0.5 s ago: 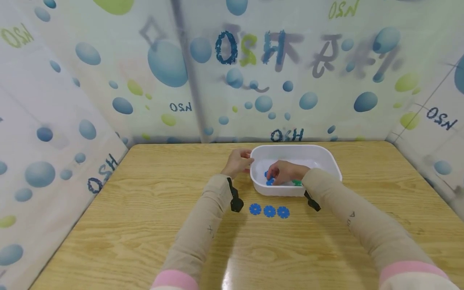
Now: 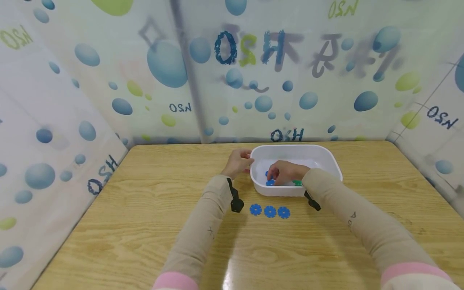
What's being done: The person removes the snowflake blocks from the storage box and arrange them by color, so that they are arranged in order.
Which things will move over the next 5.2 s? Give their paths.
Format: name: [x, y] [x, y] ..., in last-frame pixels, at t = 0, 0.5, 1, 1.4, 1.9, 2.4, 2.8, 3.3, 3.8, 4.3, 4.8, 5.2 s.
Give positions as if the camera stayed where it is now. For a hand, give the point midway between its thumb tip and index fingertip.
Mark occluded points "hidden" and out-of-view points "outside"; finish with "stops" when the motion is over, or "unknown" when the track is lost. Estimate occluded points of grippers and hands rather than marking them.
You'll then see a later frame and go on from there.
blue snowflake block: [270, 183] [272, 182] [273, 181] [276, 174] [286, 172] [296, 183] [301, 198] [301, 211] [300, 216] stops
right hand: [267, 183] [269, 183] [269, 178] [272, 170] [283, 168] [293, 179] [298, 195] [298, 207] [297, 211] [296, 209] stops

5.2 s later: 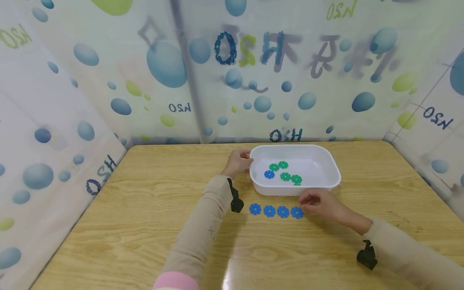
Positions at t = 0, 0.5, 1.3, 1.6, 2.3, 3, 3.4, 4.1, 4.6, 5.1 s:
right hand: [296, 205] [286, 188] [264, 162] [261, 163] [262, 170] [260, 173] [258, 175] [258, 176] [260, 174] [263, 173]

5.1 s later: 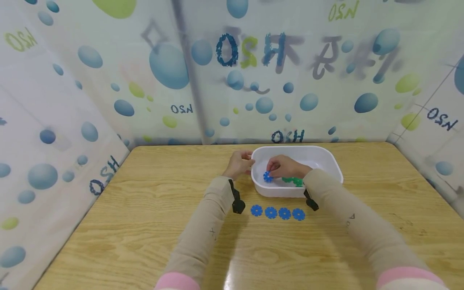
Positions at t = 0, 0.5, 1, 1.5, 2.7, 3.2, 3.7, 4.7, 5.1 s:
blue snowflake block: [268, 177] [276, 175] [285, 176] [298, 182] [317, 211] [315, 213] [314, 213] stops
right hand: [265, 174] [271, 170] [280, 171] [295, 178] [314, 206] [312, 208] [310, 208] [310, 190] [300, 169]

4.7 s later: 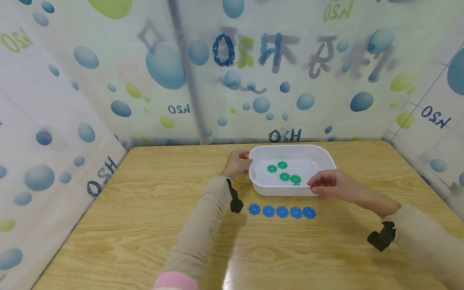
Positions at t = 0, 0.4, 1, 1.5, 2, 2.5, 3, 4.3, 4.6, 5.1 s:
green snowflake block: [295, 179] [295, 179] [295, 179] [295, 179] [293, 178] [292, 179] [293, 179] [284, 173] [276, 190] [263, 218]
right hand: [307, 188] [297, 168] [288, 170] [287, 175] [287, 179] [287, 180] [288, 180] [280, 172] [271, 187] [257, 214]

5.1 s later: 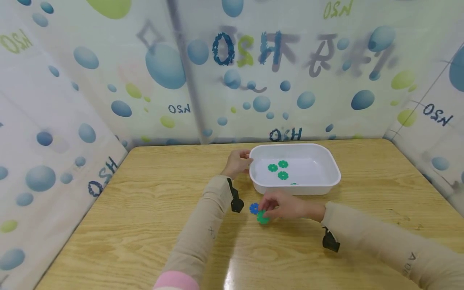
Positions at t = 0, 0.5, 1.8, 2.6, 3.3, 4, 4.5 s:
green snowflake block: [263, 217] [256, 221] stops
right hand: [258, 213] [250, 218] [249, 219] [264, 189] [277, 163] [276, 171] [276, 173]

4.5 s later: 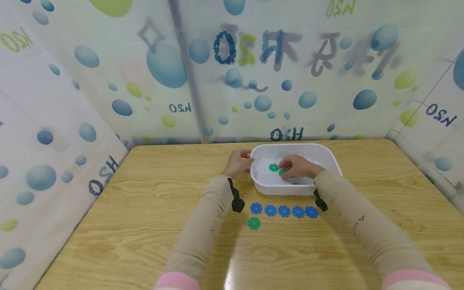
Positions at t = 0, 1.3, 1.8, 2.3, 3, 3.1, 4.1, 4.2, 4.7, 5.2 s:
green snowflake block: [283, 173] [282, 176] [282, 176] [282, 178] [280, 173] [282, 172] [276, 211] [276, 214] [273, 223] [271, 225]
right hand: [277, 173] [277, 177] [277, 177] [278, 176] [277, 170] [278, 169] [272, 207] [272, 210] [270, 220] [268, 221]

